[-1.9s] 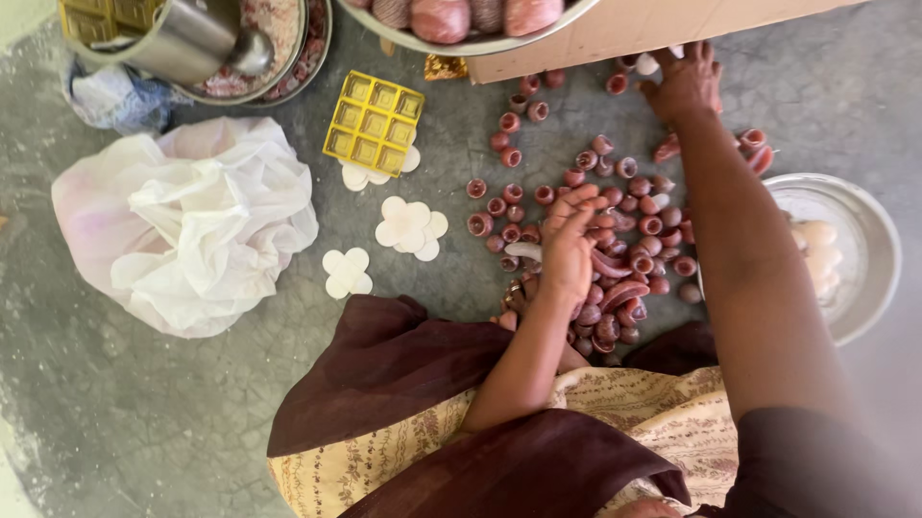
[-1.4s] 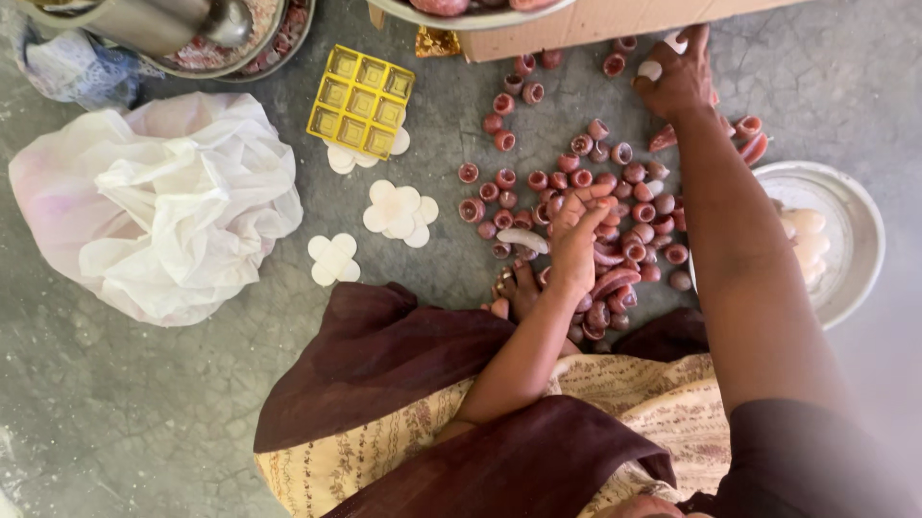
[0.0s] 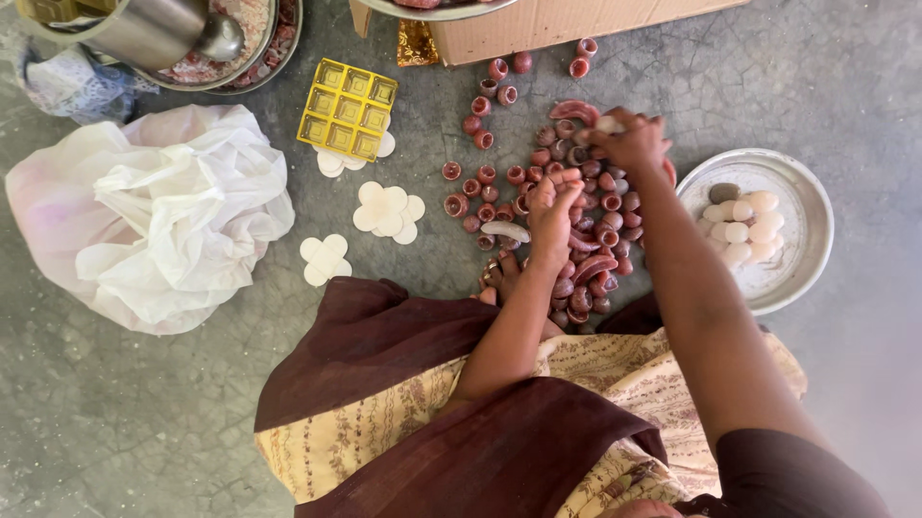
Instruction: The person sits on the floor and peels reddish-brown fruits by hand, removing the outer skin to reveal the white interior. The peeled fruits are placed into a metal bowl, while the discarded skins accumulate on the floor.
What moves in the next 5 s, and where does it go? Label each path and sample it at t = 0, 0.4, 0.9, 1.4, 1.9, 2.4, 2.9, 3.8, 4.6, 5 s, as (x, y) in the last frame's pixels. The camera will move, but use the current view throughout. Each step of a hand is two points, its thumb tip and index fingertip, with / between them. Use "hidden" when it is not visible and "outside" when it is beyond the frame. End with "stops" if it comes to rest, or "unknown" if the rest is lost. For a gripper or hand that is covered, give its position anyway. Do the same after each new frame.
white peeled fruit: (609, 125) (595, 189) (717, 286) (659, 288) hidden hidden hidden hidden hidden hidden
white oval peeled fruit: hidden hidden hidden hidden hidden hidden hidden hidden (728, 265) (880, 264)
curved red peel: (575, 111) (571, 129) stops
curved red peel: (667, 171) (662, 194) stops
left hand: (578, 185)/(577, 174) (536, 186)/(536, 180) (561, 248)/(563, 218) (575, 298)/(588, 237) (522, 227)/(504, 203) (533, 235)/(528, 221) (532, 237)/(527, 219) (567, 266)/(569, 248) (586, 260)/(598, 261) (577, 262)/(586, 259)
right hand: (584, 139)/(605, 124) (589, 194)/(584, 189) (707, 306)/(719, 270) (637, 299)/(642, 286) (606, 346)/(597, 341) (592, 332)/(578, 324) (615, 285)/(606, 280) (597, 298)/(593, 276) (708, 272)/(743, 252) (905, 265)/(902, 262)

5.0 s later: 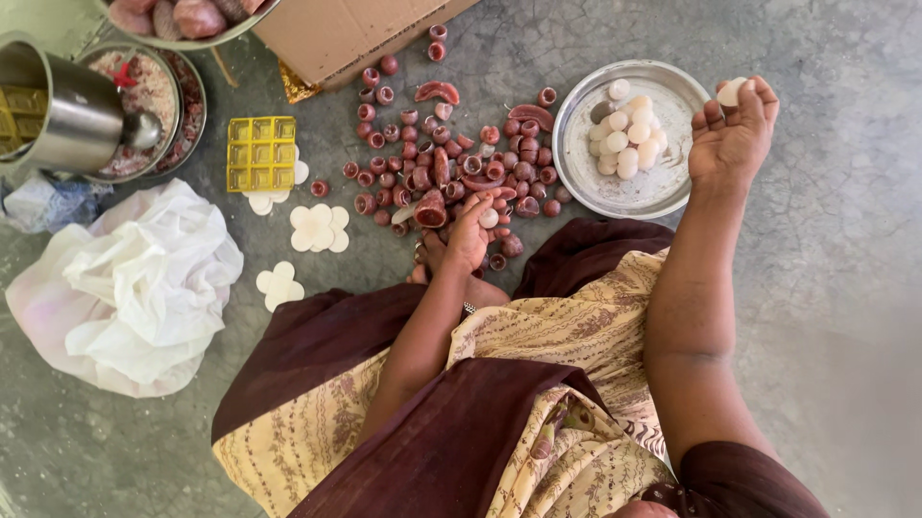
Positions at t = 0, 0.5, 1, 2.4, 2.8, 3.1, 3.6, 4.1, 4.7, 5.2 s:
white oval peeled fruit: (732, 92) (641, 73) (637, 64) (669, 102) (656, 113) stops
white round peeled fruit: (488, 217) (515, 211) (535, 205) (530, 210) (528, 212) (526, 213) (526, 213) (526, 216) (528, 209) (678, 154)
left hand: (487, 198)/(497, 193) (520, 195)/(527, 188) (541, 192)/(549, 185) (537, 196)/(545, 190) (536, 199)/(543, 192) (534, 199)/(541, 192) (534, 200)/(542, 194) (534, 202)/(541, 195) (512, 193)/(534, 188) (498, 189)/(509, 180)
right hand: (754, 83)/(756, 82) (633, 98)/(629, 91) (621, 106)/(628, 91) (676, 133)/(674, 117) (677, 137)/(686, 136) (688, 131)/(692, 139) (691, 150)/(700, 142) (681, 145)/(684, 143) (537, 228)/(528, 200) (669, 159)/(685, 141)

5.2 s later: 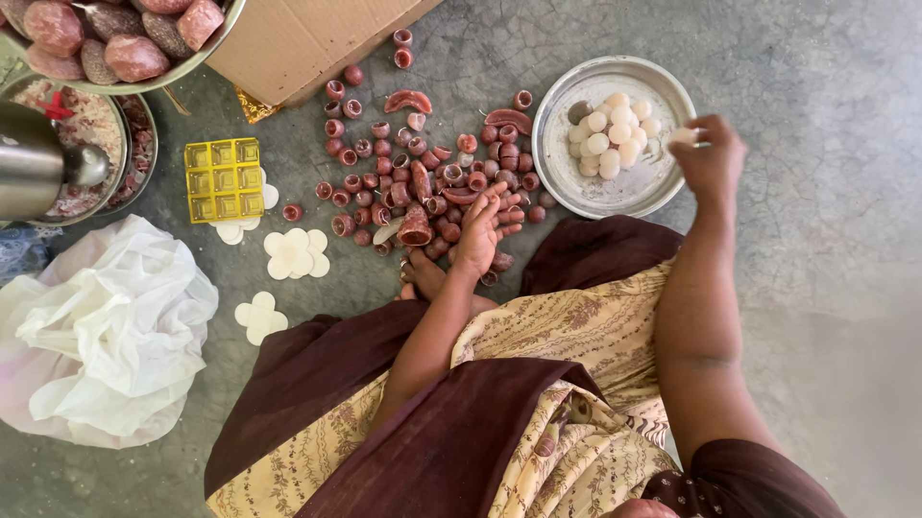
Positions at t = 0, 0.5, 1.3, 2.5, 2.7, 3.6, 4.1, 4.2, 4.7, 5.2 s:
white round peeled fruit: (683, 138) (658, 148) stops
left hand: (494, 198)/(504, 184) (509, 197)/(515, 184) (511, 201)/(512, 188) stops
right hand: (673, 144)/(690, 124) (653, 163)/(661, 140) (600, 167)/(606, 152) (651, 174)/(663, 166) (640, 168)/(660, 163) (659, 178)/(676, 158) (652, 162)/(684, 162) (654, 166)/(686, 160) (647, 163)/(670, 162) (643, 160)/(676, 156)

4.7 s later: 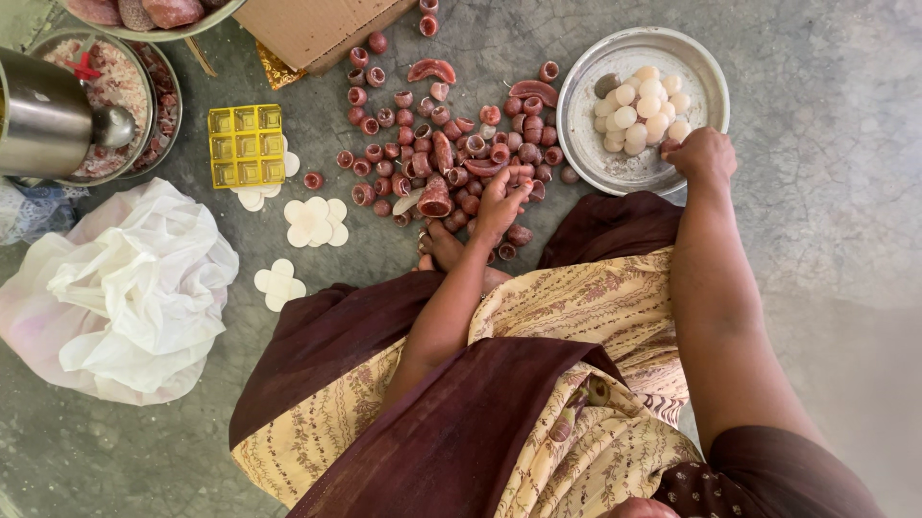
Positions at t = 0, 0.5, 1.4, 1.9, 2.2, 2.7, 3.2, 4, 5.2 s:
reddish-brown round fruit: hidden hidden hidden (580, 177) (663, 172) (653, 166) (652, 167) (657, 156) (657, 156)
right hand: (660, 155)/(683, 155) (656, 152)/(688, 149) (551, 180)/(538, 168) (568, 187)/(581, 169) (658, 178)/(676, 167) (648, 168)/(668, 154) (645, 167)/(669, 150) (703, 136)/(703, 117) (671, 137)/(692, 125)

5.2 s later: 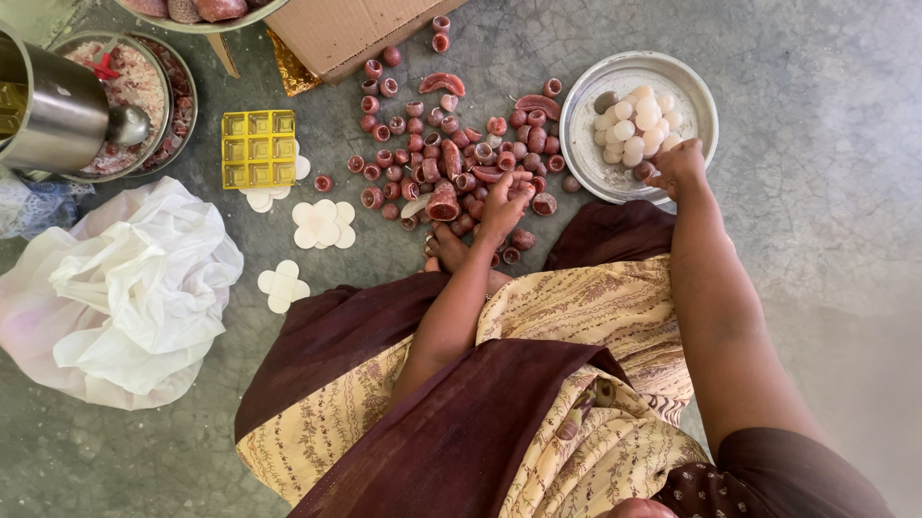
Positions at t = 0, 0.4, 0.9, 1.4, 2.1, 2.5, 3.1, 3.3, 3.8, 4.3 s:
reddish-brown round fruit: (572, 184) (572, 184) (571, 180) (629, 177) stops
reddish-brown round fruit: hidden hidden hidden hidden hidden hidden (555, 146) (554, 145) (597, 163) (602, 172)
right hand: (656, 155)/(675, 146) (628, 174)/(637, 168) (573, 185)/(567, 181) (621, 181)/(649, 166) (633, 172)/(650, 167) (627, 174)/(642, 171) (565, 168)/(557, 154) (561, 173)/(554, 150) (599, 174)/(596, 160) (597, 172)/(598, 167)

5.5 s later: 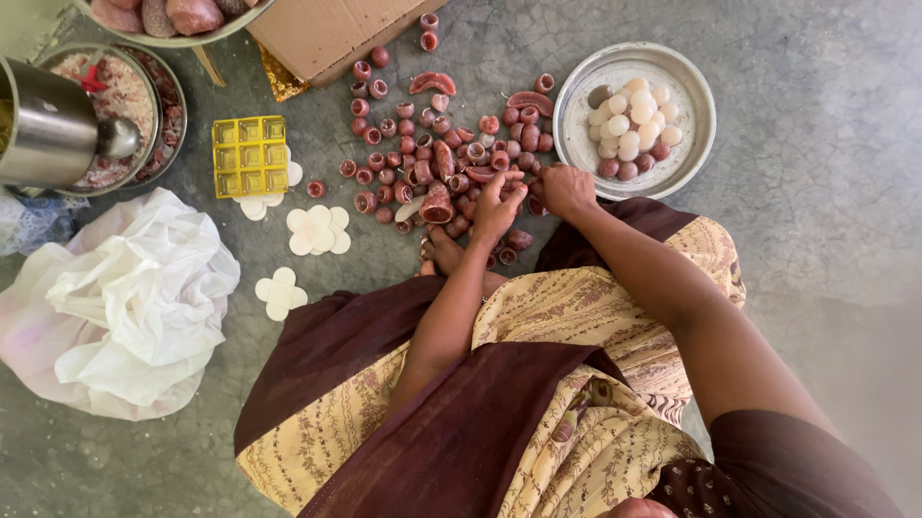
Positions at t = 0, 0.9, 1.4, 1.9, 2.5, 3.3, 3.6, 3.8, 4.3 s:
reddish-brown round fruit: (539, 189) (577, 165) (577, 149) (580, 151) (588, 145) hidden hidden hidden hidden
right hand: (532, 185)/(545, 182) (573, 167)/(580, 167) (587, 166)/(574, 157) (587, 163)/(575, 157) (545, 158)/(541, 146) (566, 145)/(574, 131) (570, 154)/(576, 141) (572, 155)/(570, 147) (579, 155)/(576, 141)

